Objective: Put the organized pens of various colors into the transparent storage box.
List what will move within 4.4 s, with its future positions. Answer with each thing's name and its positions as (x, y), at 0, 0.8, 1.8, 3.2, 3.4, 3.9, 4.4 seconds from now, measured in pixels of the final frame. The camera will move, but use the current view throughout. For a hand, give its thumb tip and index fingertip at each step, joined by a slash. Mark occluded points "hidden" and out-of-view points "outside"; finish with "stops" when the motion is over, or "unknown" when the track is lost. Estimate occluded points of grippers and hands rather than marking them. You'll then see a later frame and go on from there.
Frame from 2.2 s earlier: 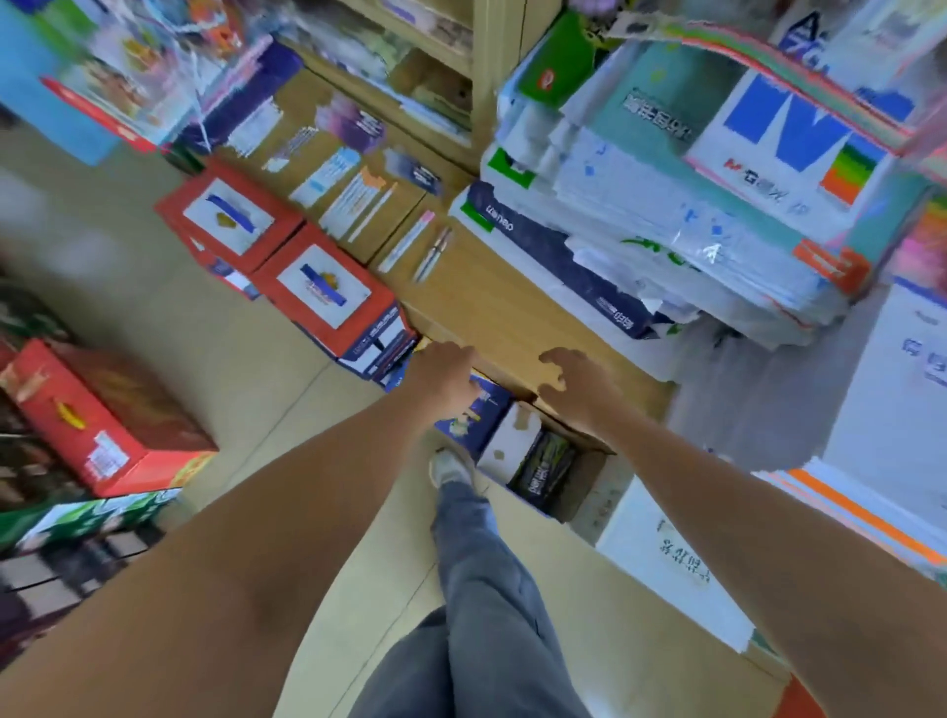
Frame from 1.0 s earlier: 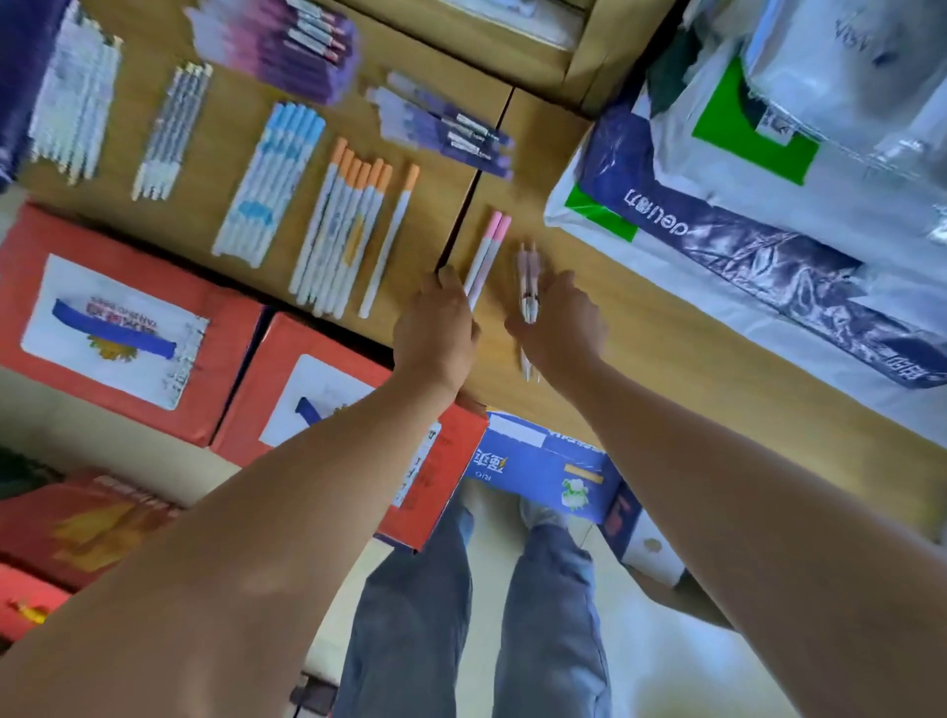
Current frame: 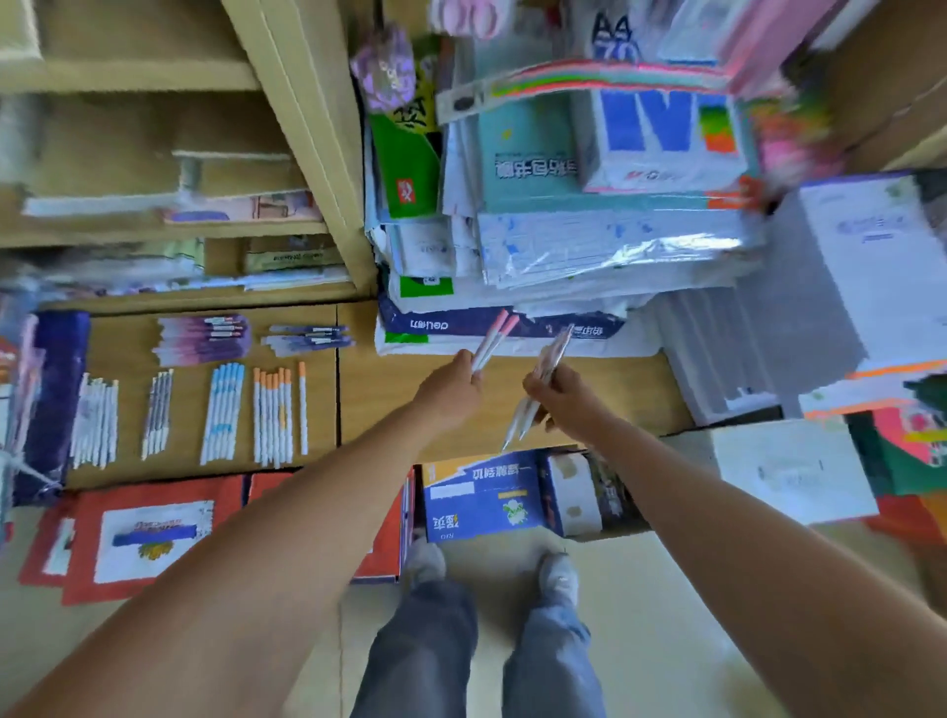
white pens with pink caps: (490, 343) outside outside outside outside outside outside
pale brownish-pink pens: (539, 386) outside outside outside outside stops
left hand: (483, 369)/(473, 376) outside outside outside outside outside outside
right hand: (526, 381)/(531, 391) outside outside outside outside outside outside

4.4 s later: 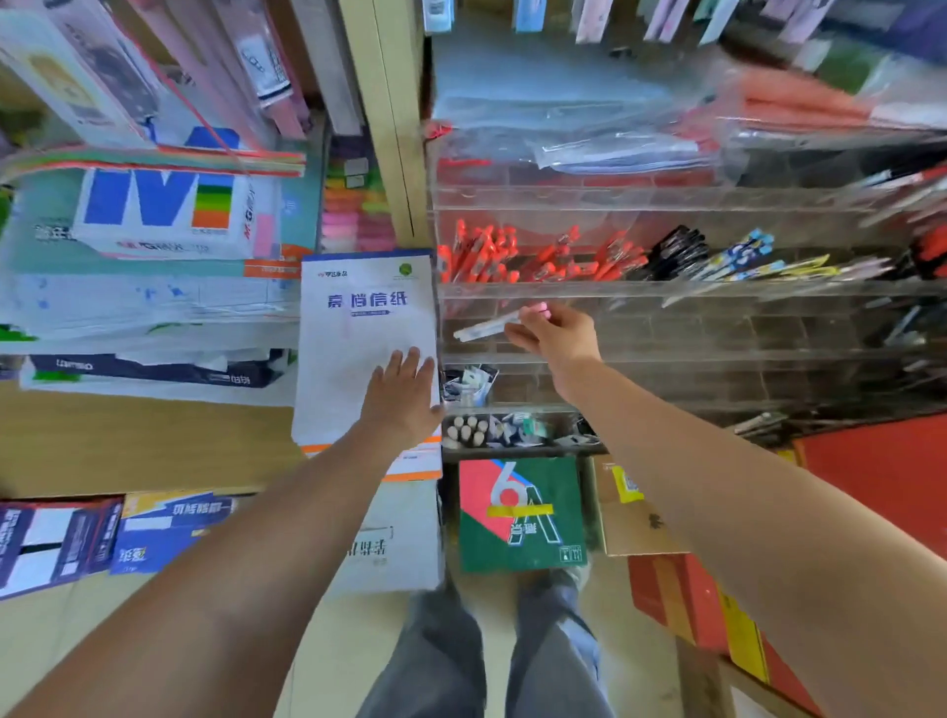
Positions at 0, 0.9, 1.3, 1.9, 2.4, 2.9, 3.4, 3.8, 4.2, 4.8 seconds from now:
white pens with pink caps: (500, 323) (483, 337) (495, 324) stops
left hand: (440, 400)/(428, 350) (400, 396)/(407, 372) (194, 439)/(204, 438) outside outside outside outside outside outside outside
right hand: (522, 315)/(519, 313) (478, 350)/(470, 330) (258, 391)/(247, 390) outside outside outside outside outside outside outside

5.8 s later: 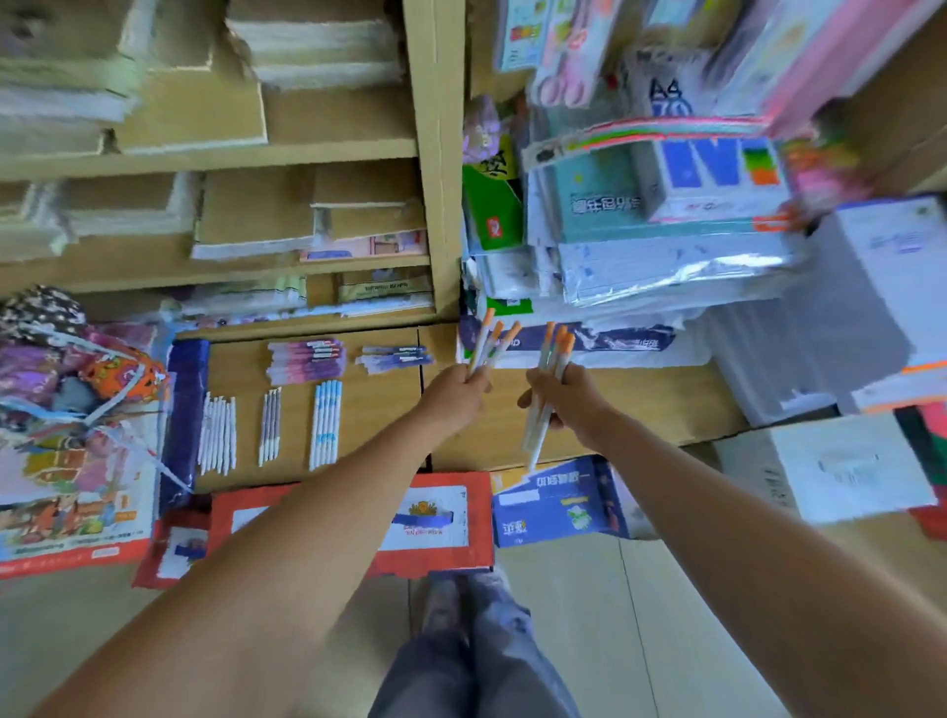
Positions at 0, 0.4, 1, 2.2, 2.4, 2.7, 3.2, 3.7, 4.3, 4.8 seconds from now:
small bunch of orange-capped pens: (487, 348) (686, 371) outside outside outside outside outside outside outside outside
large bunch of orange-capped pens: (545, 397) (728, 441) outside outside outside outside outside outside stops
left hand: (487, 363)/(488, 389) (695, 393)/(659, 423) outside outside outside outside outside outside outside outside
right hand: (529, 372)/(528, 390) (723, 402)/(711, 427) outside outside outside outside outside outside outside outside

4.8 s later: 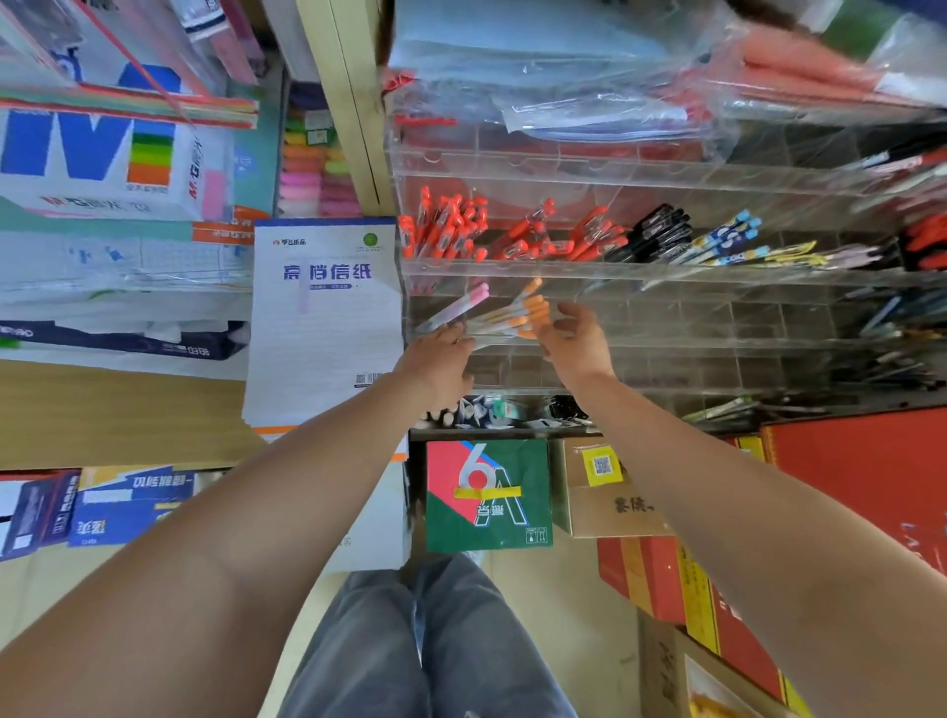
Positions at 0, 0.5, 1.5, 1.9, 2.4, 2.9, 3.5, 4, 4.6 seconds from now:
left hand: (470, 368)/(472, 329) (289, 378)/(309, 367) outside outside outside outside outside outside outside
right hand: (536, 322)/(551, 308) (369, 361)/(358, 355) outside outside outside outside outside outside outside

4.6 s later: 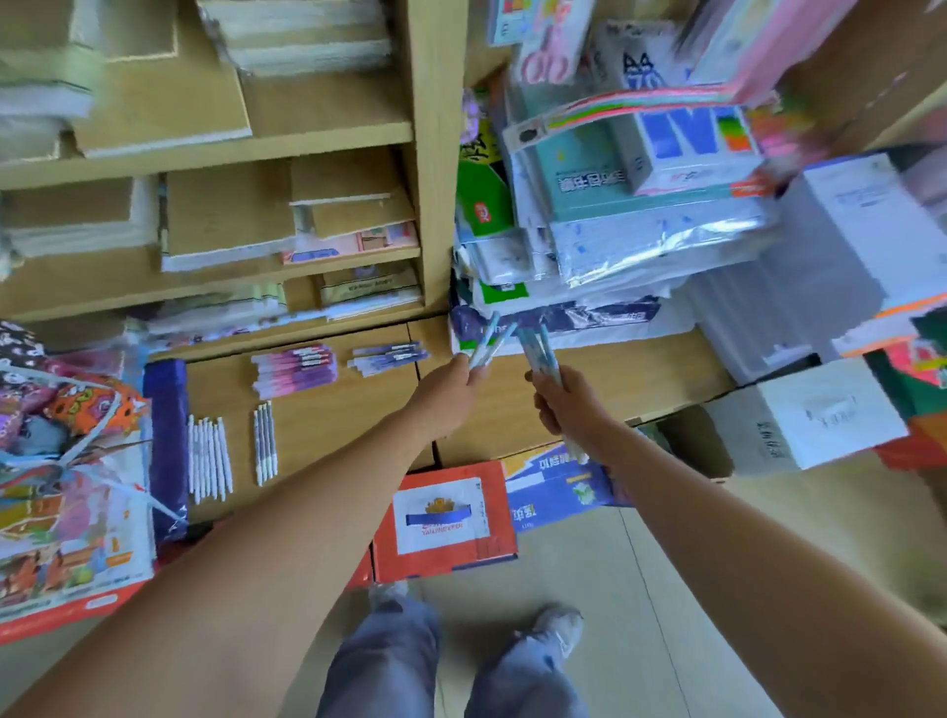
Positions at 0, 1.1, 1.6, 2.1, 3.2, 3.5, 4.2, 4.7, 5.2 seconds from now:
small bunch of blue-capped pens: (488, 345) outside outside outside outside outside outside stops
large bunch of blue-capped pens: (547, 373) outside outside outside outside stops
left hand: (482, 367)/(470, 380) outside outside outside outside outside outside outside outside
right hand: (536, 377)/(530, 386) outside outside outside outside outside outside outside outside

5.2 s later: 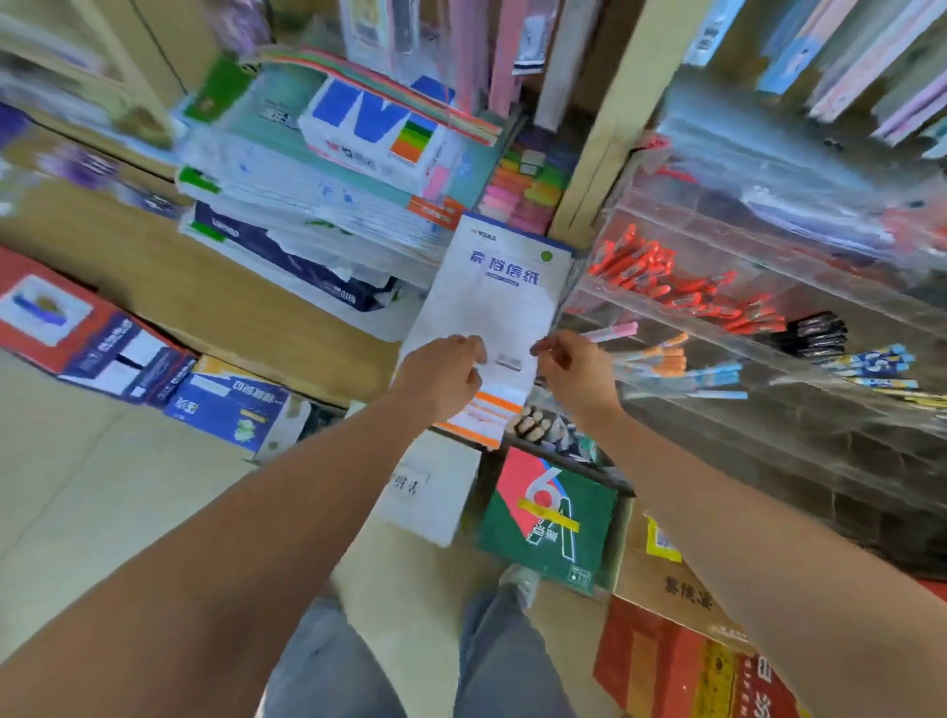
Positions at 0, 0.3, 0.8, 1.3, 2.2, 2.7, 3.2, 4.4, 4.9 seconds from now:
bunch of white pens: hidden outside outside outside outside outside outside (1, 181) outside
bunch of grey patterned pens: hidden (13, 195) (13, 195) (13, 195) (13, 195) (29, 193) (35, 196) (56, 202) outside
left hand: (473, 364)/(480, 354) (214, 353)/(233, 346) (5, 318)/(19, 314) outside outside outside outside outside outside
right hand: (546, 357)/(532, 354) (290, 325)/(270, 325) (78, 284)/(68, 282) (12, 225)/(16, 221) outside (16, 208)/(27, 199) (27, 209)/(48, 189) (51, 205)/(56, 209) outside

